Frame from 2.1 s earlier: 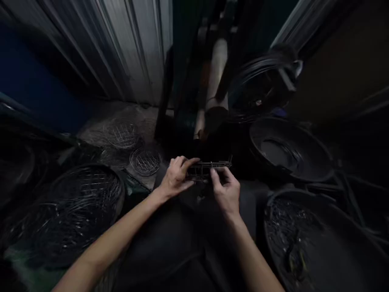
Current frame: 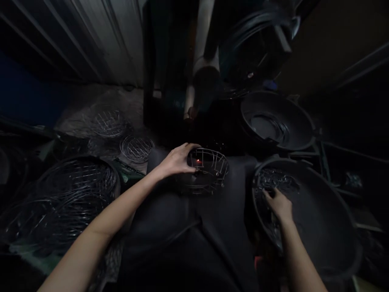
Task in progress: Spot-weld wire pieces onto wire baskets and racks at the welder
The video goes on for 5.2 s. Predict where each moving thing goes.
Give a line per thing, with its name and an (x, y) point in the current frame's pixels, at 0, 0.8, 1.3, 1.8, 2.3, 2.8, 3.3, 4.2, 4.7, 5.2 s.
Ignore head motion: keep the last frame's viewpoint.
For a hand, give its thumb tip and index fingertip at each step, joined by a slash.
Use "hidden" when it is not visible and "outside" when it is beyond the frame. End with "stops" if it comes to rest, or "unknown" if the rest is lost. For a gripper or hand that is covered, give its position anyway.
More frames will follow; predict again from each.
round wire basket: (204, 169) (205, 166) (208, 170) (204, 156) (197, 149) (191, 141) (188, 132) (192, 125) (199, 150) (206, 173)
small bent wire piece: hidden hidden (240, 185) (208, 156) (202, 147) (199, 135) (193, 126) (196, 121) hidden hidden
left hand: (198, 168)/(201, 147) (189, 169)/(194, 150) (192, 174)/(200, 150) (191, 165)/(197, 144) (185, 159)/(192, 139) (183, 151)/(188, 130) (179, 142)/(183, 122) (179, 136)/(183, 118) unknown
right hand: (264, 191)/(267, 190) (282, 203)/(278, 198) (243, 181)/(243, 182) (210, 157)/(210, 156) (203, 148)/(202, 152) (198, 138)/(199, 141) (193, 127)/(194, 131) (191, 121)/(191, 125) (283, 173)/(282, 172) (271, 190)/(273, 192)

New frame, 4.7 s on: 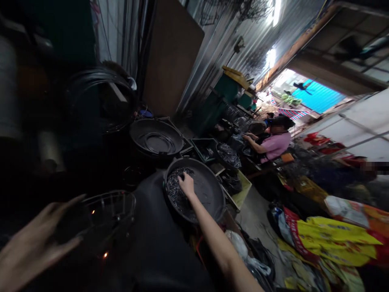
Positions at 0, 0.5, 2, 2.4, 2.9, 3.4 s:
round wire basket: (83, 214) (108, 232) (66, 217) (45, 214) (46, 203) (46, 200)
small bent wire piece: hidden hidden (74, 207) (55, 204) (56, 195) (54, 194)
right hand: (177, 177)/(177, 177) (181, 191)/(184, 191) (72, 214)/(80, 215) (54, 211)/(63, 212) (55, 202)/(63, 203) (52, 198)/(61, 199)

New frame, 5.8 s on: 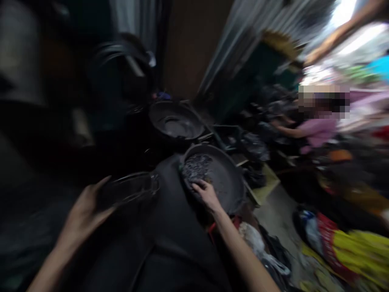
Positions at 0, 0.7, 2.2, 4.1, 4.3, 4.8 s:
round wire basket: hidden (118, 194) (79, 166) hidden (130, 199) (113, 199)
small bent wire piece: hidden (132, 189) (84, 161) hidden hidden hidden
right hand: (191, 185)/(191, 184) (131, 189)/(139, 189) (83, 165)/(94, 167) (204, 172)/(205, 174) (195, 178)/(198, 178) (116, 197)/(126, 198)

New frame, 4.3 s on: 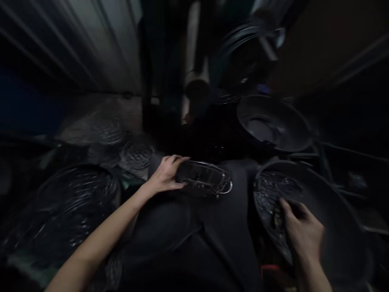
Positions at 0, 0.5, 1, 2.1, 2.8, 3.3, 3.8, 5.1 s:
round wire basket: (202, 178) (195, 172) (184, 151) (181, 135) (186, 152) (190, 177) (196, 175) (181, 137)
small bent wire piece: hidden (201, 170) (191, 150) (186, 133) hidden hidden hidden hidden
left hand: (184, 184)/(186, 159) (190, 181)/(195, 157) (183, 164)/(186, 147) (178, 148)/(180, 134) (185, 162)/(189, 142) (183, 185)/(177, 152) (183, 184)/(185, 157) (174, 143)/(177, 127)
right hand: (277, 197)/(277, 198) (201, 172)/(204, 177) (191, 154)/(193, 157) (186, 138)/(187, 140) (255, 170)/(257, 168) (256, 203)/(258, 206) (259, 190)/(263, 190) (187, 142)/(188, 145)

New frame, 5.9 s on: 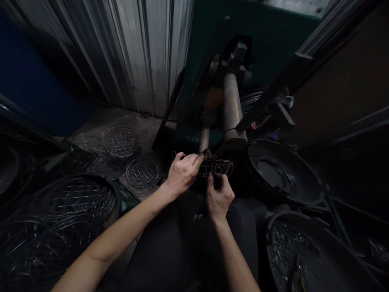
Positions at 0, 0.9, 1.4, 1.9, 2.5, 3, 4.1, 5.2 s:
round wire basket: (204, 167) (205, 167) (207, 165) (214, 193) (213, 214) (211, 220) (221, 202) (209, 175)
small bent wire piece: hidden hidden hidden hidden hidden hidden (248, 252) (213, 172)
left hand: (196, 167)/(204, 157) (195, 166)/(203, 156) (197, 164)/(204, 155) (210, 199)/(220, 192) (210, 236)/(225, 232) (223, 231)/(236, 209) (202, 207)/(212, 185) (195, 180)/(206, 163)
right hand: (211, 174)/(211, 176) (211, 173)/(210, 175) (212, 173)/(210, 174) (289, 231)/(300, 227) (282, 226)/(282, 218) (270, 263)/(278, 272) (256, 261)/(251, 256) (213, 176)/(212, 179)

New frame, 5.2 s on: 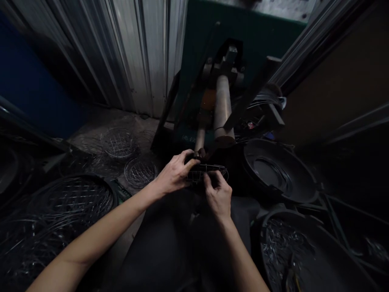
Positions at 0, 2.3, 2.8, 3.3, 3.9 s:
round wire basket: (202, 174) (199, 247) stops
wire ring: hidden hidden outside outside (207, 264)
left hand: (189, 178)/(199, 162) (146, 196)/(145, 187) (30, 259)/(29, 249) (41, 254)/(46, 248) (196, 211)/(200, 206)

